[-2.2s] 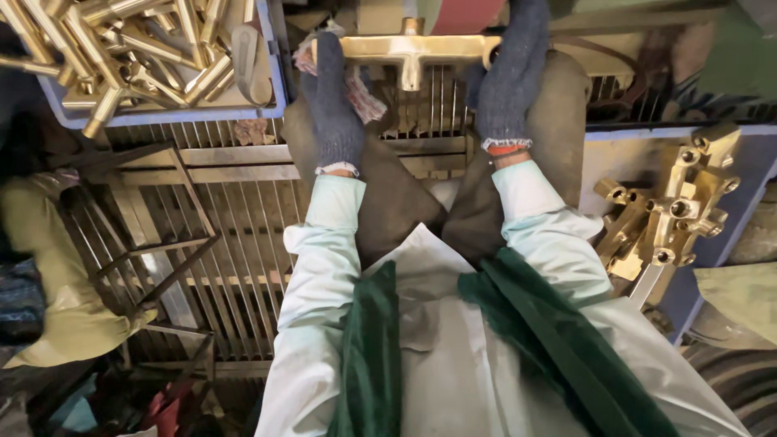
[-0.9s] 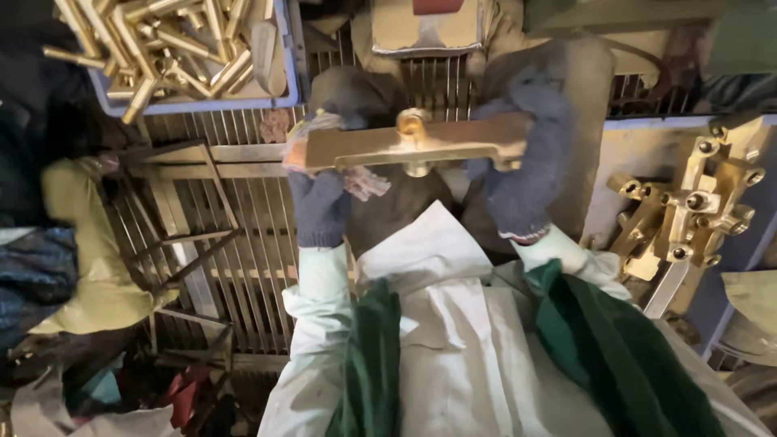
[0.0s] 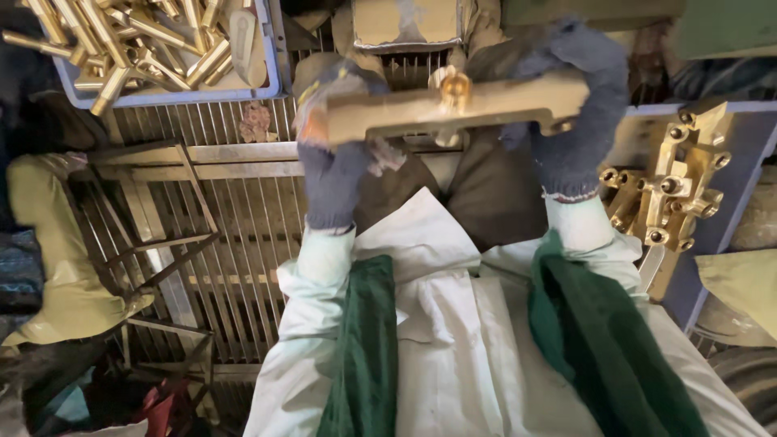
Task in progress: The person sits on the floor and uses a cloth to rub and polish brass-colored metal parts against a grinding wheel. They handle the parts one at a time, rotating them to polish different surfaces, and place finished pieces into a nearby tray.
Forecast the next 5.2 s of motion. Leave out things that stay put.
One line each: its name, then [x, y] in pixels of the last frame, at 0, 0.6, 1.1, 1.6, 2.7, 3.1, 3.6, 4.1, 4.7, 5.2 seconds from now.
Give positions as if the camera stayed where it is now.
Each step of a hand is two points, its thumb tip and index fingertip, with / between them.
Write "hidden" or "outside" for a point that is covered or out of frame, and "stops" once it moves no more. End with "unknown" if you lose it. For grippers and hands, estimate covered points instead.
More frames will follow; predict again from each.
brass faucet body: [452, 107] [454, 23] [461, 22] [512, 112] [450, 112] [451, 32] [445, 23] [453, 26] [491, 100] [397, 57]
small multicolored rag: [334, 124] [417, 64] [443, 56] [411, 148] [350, 124] [360, 46] [354, 37] [426, 63] [416, 126] [353, 88]
left hand: [356, 132]/[356, 112] outside outside [396, 144]/[408, 142] [404, 145]/[376, 98] [412, 39]/[377, 12] [380, 20]/[367, 22] [373, 11]/outside [384, 104]/[391, 79] [298, 53]/[325, 41]
right hand: [598, 82]/[568, 62] [491, 51]/outside [465, 37]/outside [656, 109]/[626, 64] [535, 72]/[515, 50] outside outside outside [589, 91]/[639, 39] [491, 54]/[508, 16]

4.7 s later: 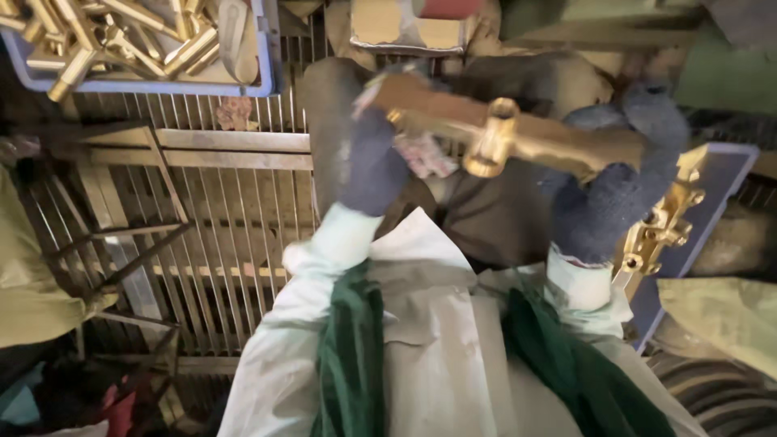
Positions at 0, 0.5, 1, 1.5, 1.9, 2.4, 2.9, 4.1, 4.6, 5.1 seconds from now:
brass faucet body: [498, 131] [403, 73] [410, 43] [405, 47] [392, 53] [394, 111] [421, 189] [312, 122] hidden hidden
small multicolored rag: [415, 143] [352, 96] [367, 77] [354, 83] [348, 99] [330, 173] [317, 75] [265, 170] [223, 31] outside
left hand: [386, 119]/[393, 91] [296, 56]/[325, 43] [320, 23]/[331, 2] [314, 39]/[311, 18] [328, 57]/[328, 53] [400, 131]/[373, 117] [316, 99]/[333, 76] [242, 123]/[224, 110] unknown
right hand: [601, 142]/[652, 96] [502, 85]/[523, 48] [507, 49]/[520, 24] [509, 36]/[501, 22] [485, 16]/[454, 26] [425, 58]/[430, 44] [450, 269]/[487, 240] [434, 183]/[455, 124] [440, 203]/[444, 172] [437, 188]/[439, 171]

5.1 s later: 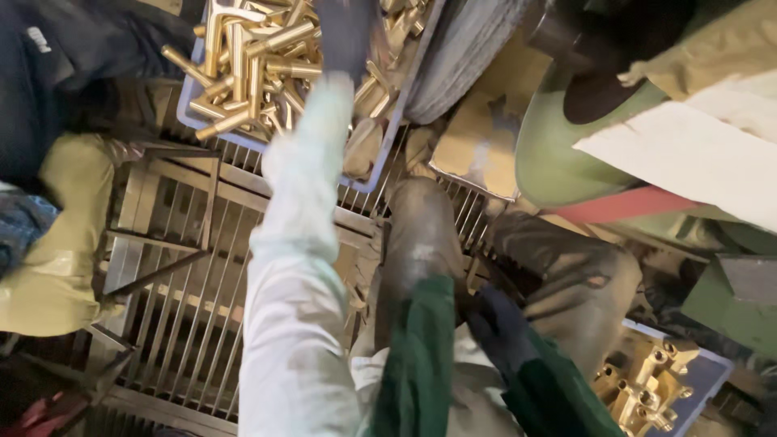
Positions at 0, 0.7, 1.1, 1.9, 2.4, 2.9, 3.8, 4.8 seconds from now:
brass faucet body: [641, 391] [641, 391] hidden hidden [632, 364] [530, 287] [508, 310] [481, 246]
small multicolored rag: [379, 42] [565, 284] [475, 229] [485, 234] [479, 236] [488, 268] [499, 322] [485, 206]
left hand: [387, 19]/[375, 7] [555, 270]/[571, 261] [484, 209]/[491, 219] [501, 251]/[492, 250] [502, 240]/[499, 240] [536, 300]/[528, 278] [526, 363]/[532, 296] [504, 220]/[493, 206]
right hand: [474, 314]/[479, 300] [498, 290]/[504, 272] [584, 317]/[591, 295] [588, 318]/[604, 301] [573, 344]/[593, 326] [506, 329]/[525, 304] [481, 357]/[505, 305] [471, 264]/[482, 237]

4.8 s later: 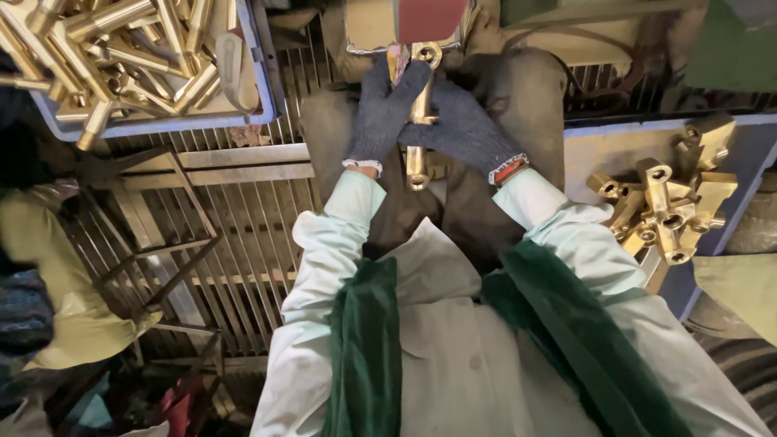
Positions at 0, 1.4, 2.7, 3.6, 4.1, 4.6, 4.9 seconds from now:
brass faucet body: [420, 112] [434, 106] [422, 113] [437, 135] [459, 234] [460, 220] [451, 212]
small multicolored rag: [397, 63] [401, 76] [391, 66] [384, 98] [432, 260] [473, 307] [367, 171]
left hand: [421, 69]/[412, 58] [436, 102]/[414, 50] [418, 69]/[405, 60] [430, 115]/[419, 86] [458, 260]/[449, 213] [466, 282]/[497, 272] [409, 213]/[402, 181]
right hand: [402, 138]/[406, 101] [410, 150]/[420, 98] [406, 141]/[410, 96] [422, 171]/[425, 130] [458, 253]/[452, 184] [485, 208]/[451, 184] [444, 249]/[451, 198]

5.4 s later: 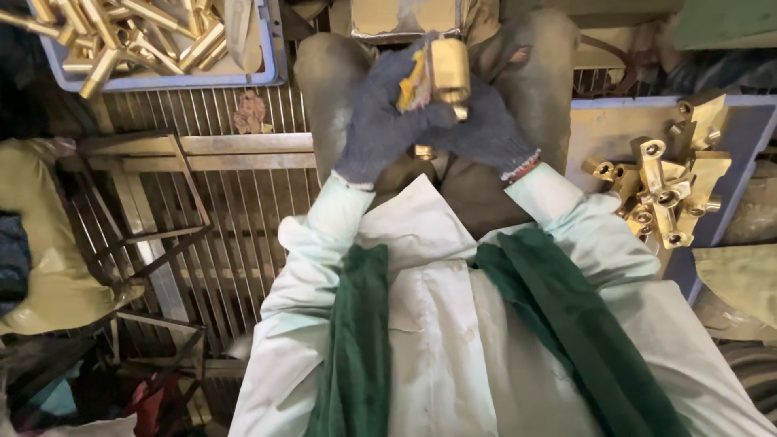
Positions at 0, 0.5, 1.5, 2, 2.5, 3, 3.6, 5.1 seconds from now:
brass faucet body: [442, 97] [417, 78] [430, 76] [428, 76] [416, 78] [422, 82] [423, 77] [462, 187]
small multicolored rag: [414, 80] [396, 23] [399, 66] [397, 40] [395, 28] [395, 38] [395, 32] [431, 200]
left hand: [451, 121]/[424, 51] [426, 38]/[423, 21] [430, 89]/[420, 36] [431, 67]/[411, 18] [420, 36]/[419, 22] [423, 48]/[416, 30] [422, 38]/[420, 26] [457, 208]/[440, 137]
right hand: [417, 139]/[424, 87] [401, 101]/[404, 76] [407, 115]/[405, 78] [404, 103]/[410, 65] [400, 100]/[407, 83] [404, 105]/[409, 78] [408, 99]/[408, 74] [455, 175]/[433, 123]

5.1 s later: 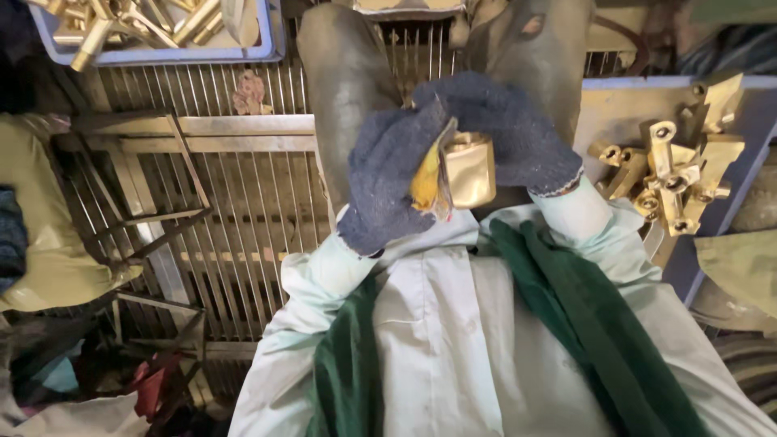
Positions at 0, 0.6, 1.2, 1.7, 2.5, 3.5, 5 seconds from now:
brass faucet body: [464, 164] [451, 148] [453, 139] [449, 93] [428, 49] [421, 64] [433, 67]
small multicolored rag: [431, 176] [408, 148] [375, 66] [400, 27] outside outside [391, 14]
left hand: [458, 186]/[441, 108] [449, 163]/[432, 94] [403, 95]/[400, 62] [434, 56]/[430, 17] [414, 7]/[416, 3] [401, 3]/[402, 4] [419, 34]/outside
right hand: [457, 152]/[435, 97] [452, 187]/[459, 110] [435, 183]/[434, 151] [435, 139]/[438, 64] [412, 55]/[407, 46] [404, 104]/[405, 44] [417, 104]/[415, 37]

